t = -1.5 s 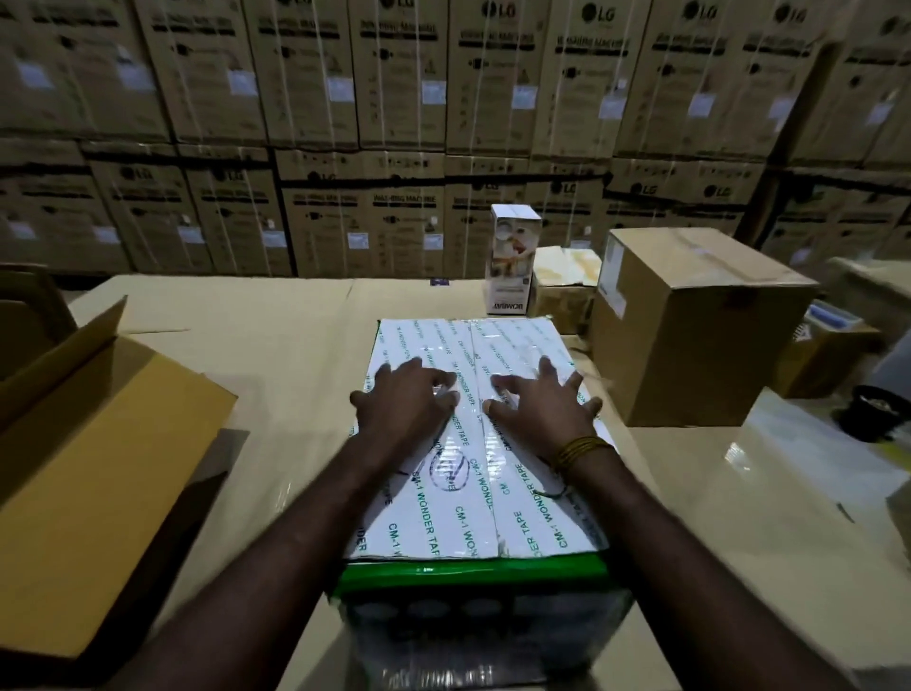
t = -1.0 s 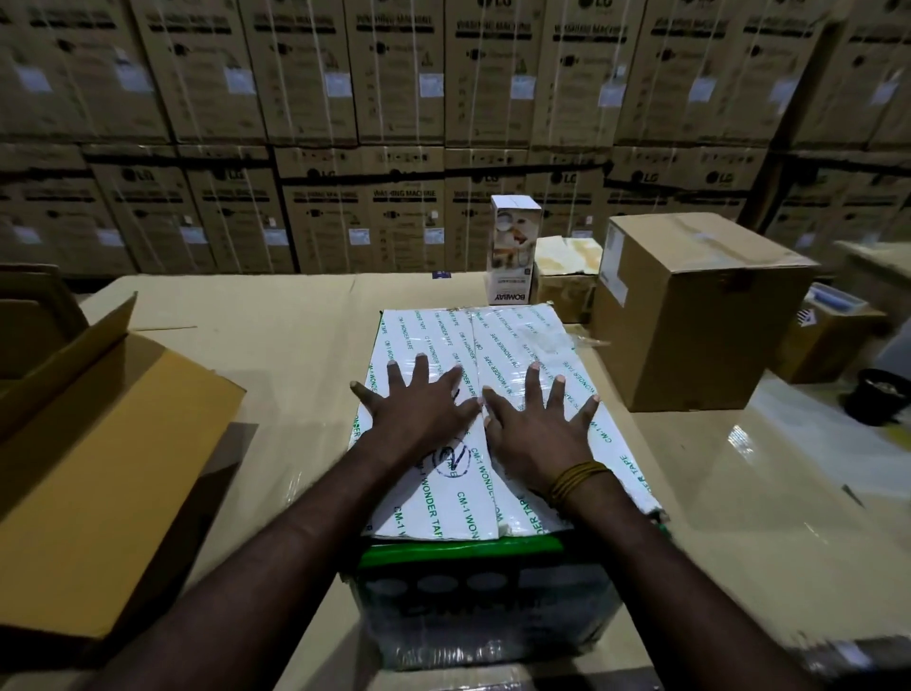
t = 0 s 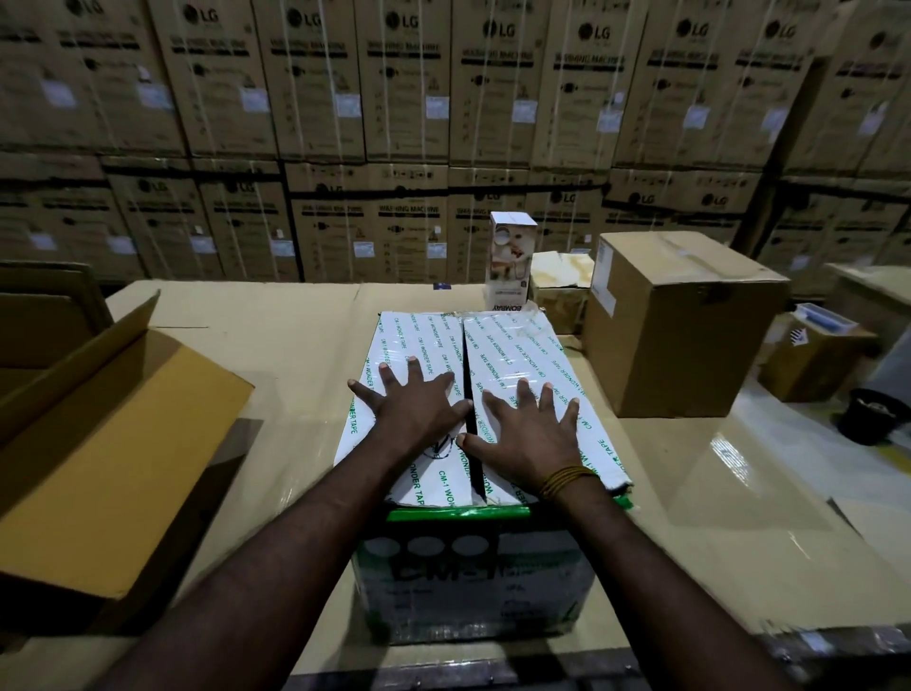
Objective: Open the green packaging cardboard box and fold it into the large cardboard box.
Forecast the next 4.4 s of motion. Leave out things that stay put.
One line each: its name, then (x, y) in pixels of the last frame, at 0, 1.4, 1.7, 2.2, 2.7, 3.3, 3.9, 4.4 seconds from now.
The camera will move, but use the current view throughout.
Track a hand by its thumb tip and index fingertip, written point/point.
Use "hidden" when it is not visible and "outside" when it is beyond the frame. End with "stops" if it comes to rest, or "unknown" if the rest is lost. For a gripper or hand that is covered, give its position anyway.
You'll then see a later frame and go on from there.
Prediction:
green and white cardboard box: (474, 473) (442, 461) (474, 458) (472, 464) (464, 458) (468, 464) (462, 453) (466, 450)
left hand: (469, 401)/(452, 379) (570, 349)/(557, 273) (608, 390)/(619, 335) (599, 397)/(603, 396) (546, 415)/(555, 376) (469, 391)/(478, 375) (381, 337)/(393, 306) (316, 396)/(314, 353)
right hand: (464, 433)/(488, 387) (556, 392)/(563, 357) (585, 441)/(624, 390) (586, 453)/(613, 409) (539, 446)/(574, 399) (433, 426)/(457, 422) (275, 441)/(325, 364) (224, 476)/(264, 417)

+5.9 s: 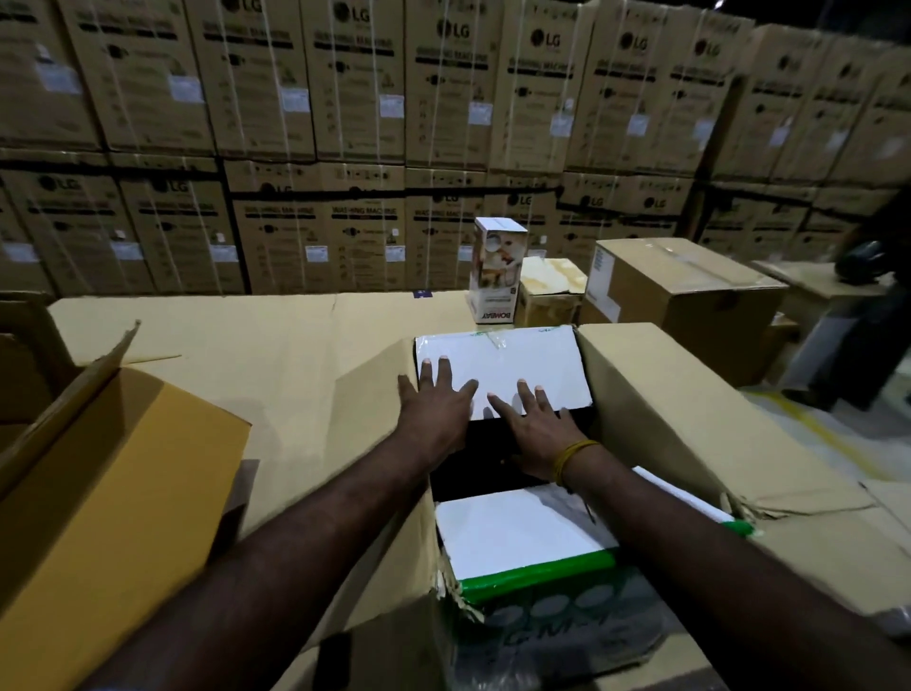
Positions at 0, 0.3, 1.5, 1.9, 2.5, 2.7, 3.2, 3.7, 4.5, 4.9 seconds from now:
green and white cardboard box: (530, 499) (531, 494) (536, 442) (519, 441) (513, 452) (515, 450) (540, 468) (550, 482) (649, 562) (721, 628)
left hand: (465, 415)/(472, 372) (456, 428)/(464, 360) (473, 302)/(512, 264) (483, 324)/(492, 268) (463, 345)/(477, 310) (470, 358)/(479, 312) (502, 411)/(500, 356) (548, 462)/(527, 424) (615, 499)/(617, 416) (704, 606)/(723, 556)
right hand: (505, 455)/(492, 390) (526, 436)/(503, 372) (543, 313)/(534, 262) (521, 332)/(515, 279) (514, 354)/(504, 309) (513, 369)/(500, 314) (524, 399)/(518, 347) (563, 468)/(580, 462) (656, 462)/(667, 396) (793, 587)/(768, 542)

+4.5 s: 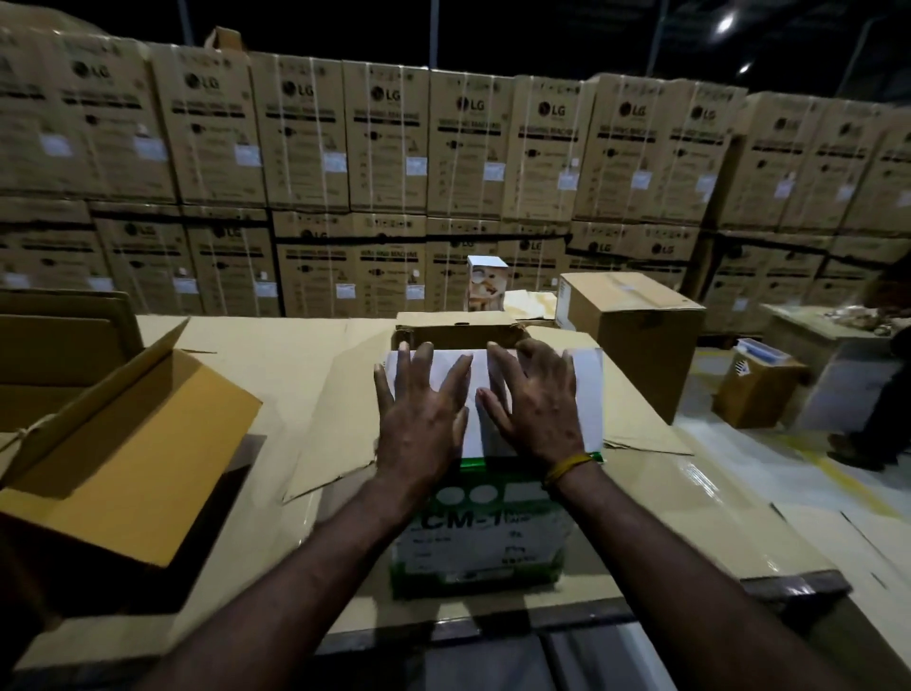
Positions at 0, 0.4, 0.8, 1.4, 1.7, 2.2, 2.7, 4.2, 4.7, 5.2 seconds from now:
green and white cardboard box: (481, 449) (488, 459) (488, 457) (481, 447) (465, 427) (446, 397) (450, 392) (437, 436) (421, 449) (351, 464)
left hand: (463, 409)/(461, 353) (482, 449)/(492, 419) (498, 518)/(509, 461) (457, 500)/(468, 443) (439, 442)/(432, 414) (449, 397)/(459, 386) (449, 411)/(458, 404) (374, 465)/(381, 426) (352, 476)/(354, 446) (264, 488)/(272, 451)
right hand: (490, 386)/(502, 347) (523, 432)/(526, 417) (525, 502)/(517, 482) (451, 527)/(486, 456) (412, 508)/(469, 427) (391, 475)/(437, 408) (432, 437)/(458, 427) (470, 481)/(492, 456) (457, 498)/(474, 472) (399, 527)/(417, 496)

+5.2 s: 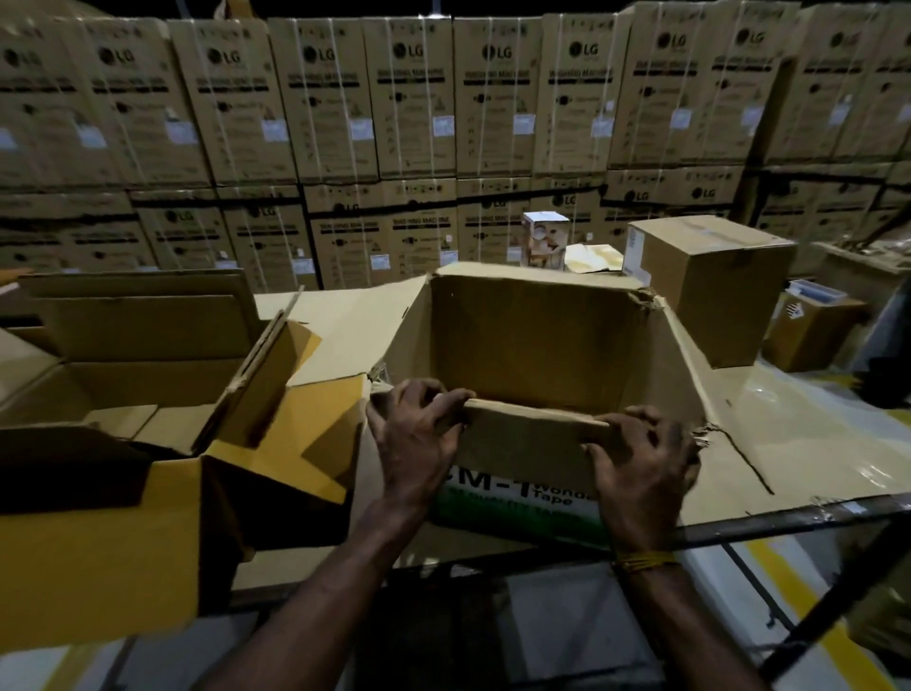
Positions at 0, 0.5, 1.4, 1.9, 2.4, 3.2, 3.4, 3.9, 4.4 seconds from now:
green and white cardboard box: (534, 399) (495, 327) (174, 345) outside outside (50, 310) (63, 333) (98, 352) (101, 359)
left hand: (455, 425)/(460, 392) (319, 401)/(323, 356) outside unknown
right hand: (584, 450)/(601, 422) (515, 474)/(533, 429) unknown

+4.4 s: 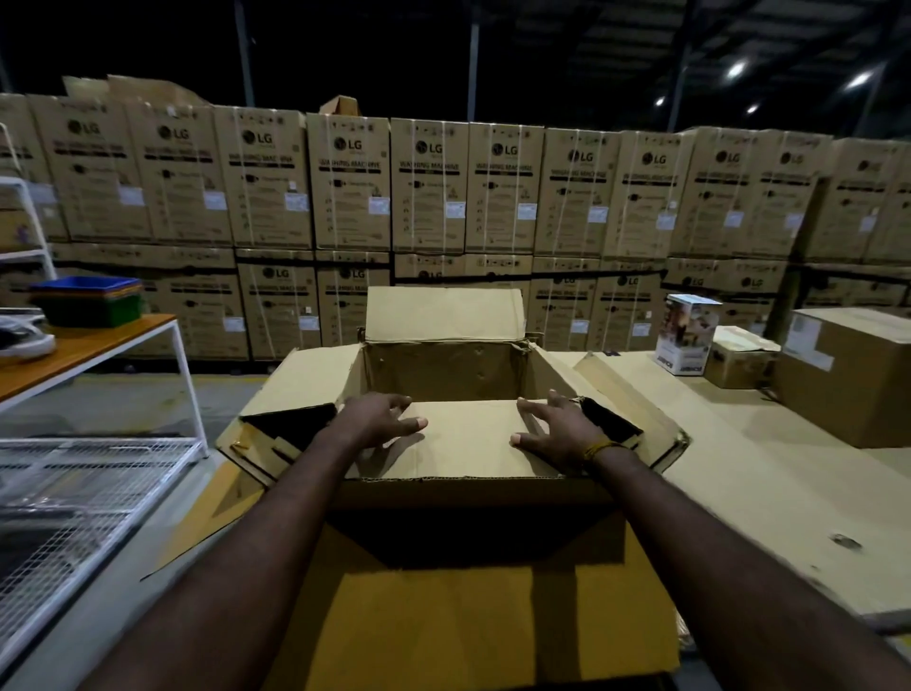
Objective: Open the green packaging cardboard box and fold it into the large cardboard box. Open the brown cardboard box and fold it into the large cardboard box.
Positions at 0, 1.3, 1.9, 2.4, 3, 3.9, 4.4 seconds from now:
green and white cardboard box: (448, 406) (447, 404) (477, 378) stops
left hand: (424, 420)/(406, 405) (476, 439)/(453, 439) (661, 474)/(647, 457) (819, 522)/(800, 488) outside/(904, 485) (904, 441)/(896, 414) outside
right hand: (514, 436)/(525, 402) (538, 447)/(539, 445) (672, 477)/(652, 454) (840, 522)/(820, 493) outside outside outside

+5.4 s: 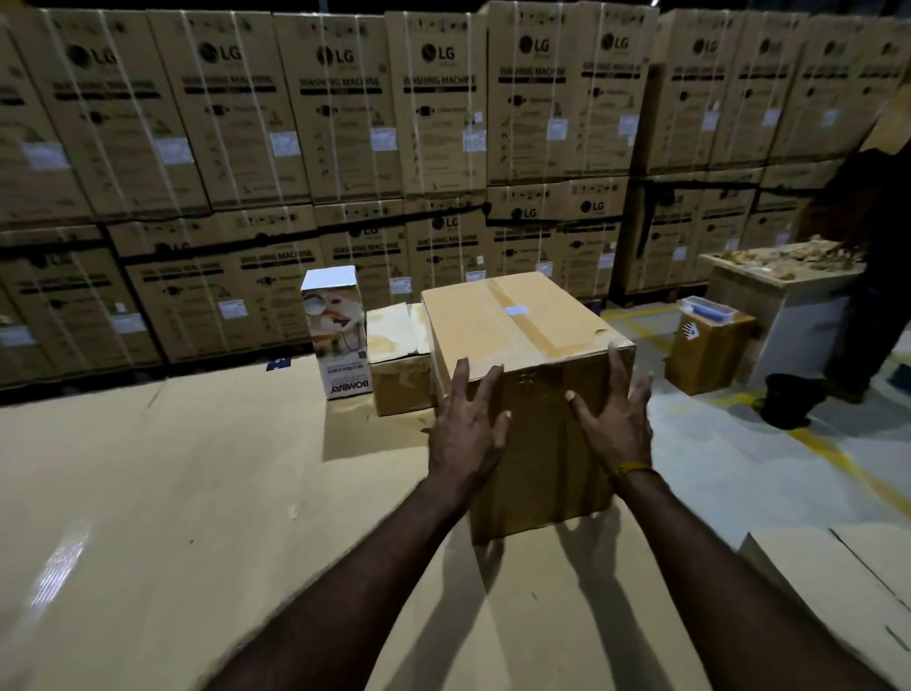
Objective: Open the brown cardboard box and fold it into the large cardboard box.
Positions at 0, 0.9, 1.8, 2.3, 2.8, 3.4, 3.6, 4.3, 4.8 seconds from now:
brown taped cardboard box with white label: (524, 399) (376, 539) (189, 572) (207, 533) (196, 570) (235, 555) (246, 546) (197, 571) (212, 578)
left hand: (508, 412)/(495, 363) (270, 628)/(241, 563) outside outside outside outside outside/(48, 672) outside (10, 613)/(19, 534)
right hand: (566, 395)/(612, 346) (382, 594)/(455, 524) outside outside/(157, 674) outside/(136, 668) (221, 674)/(264, 588) outside/(265, 615) (62, 590)/(136, 489) (3, 690)/(157, 543)

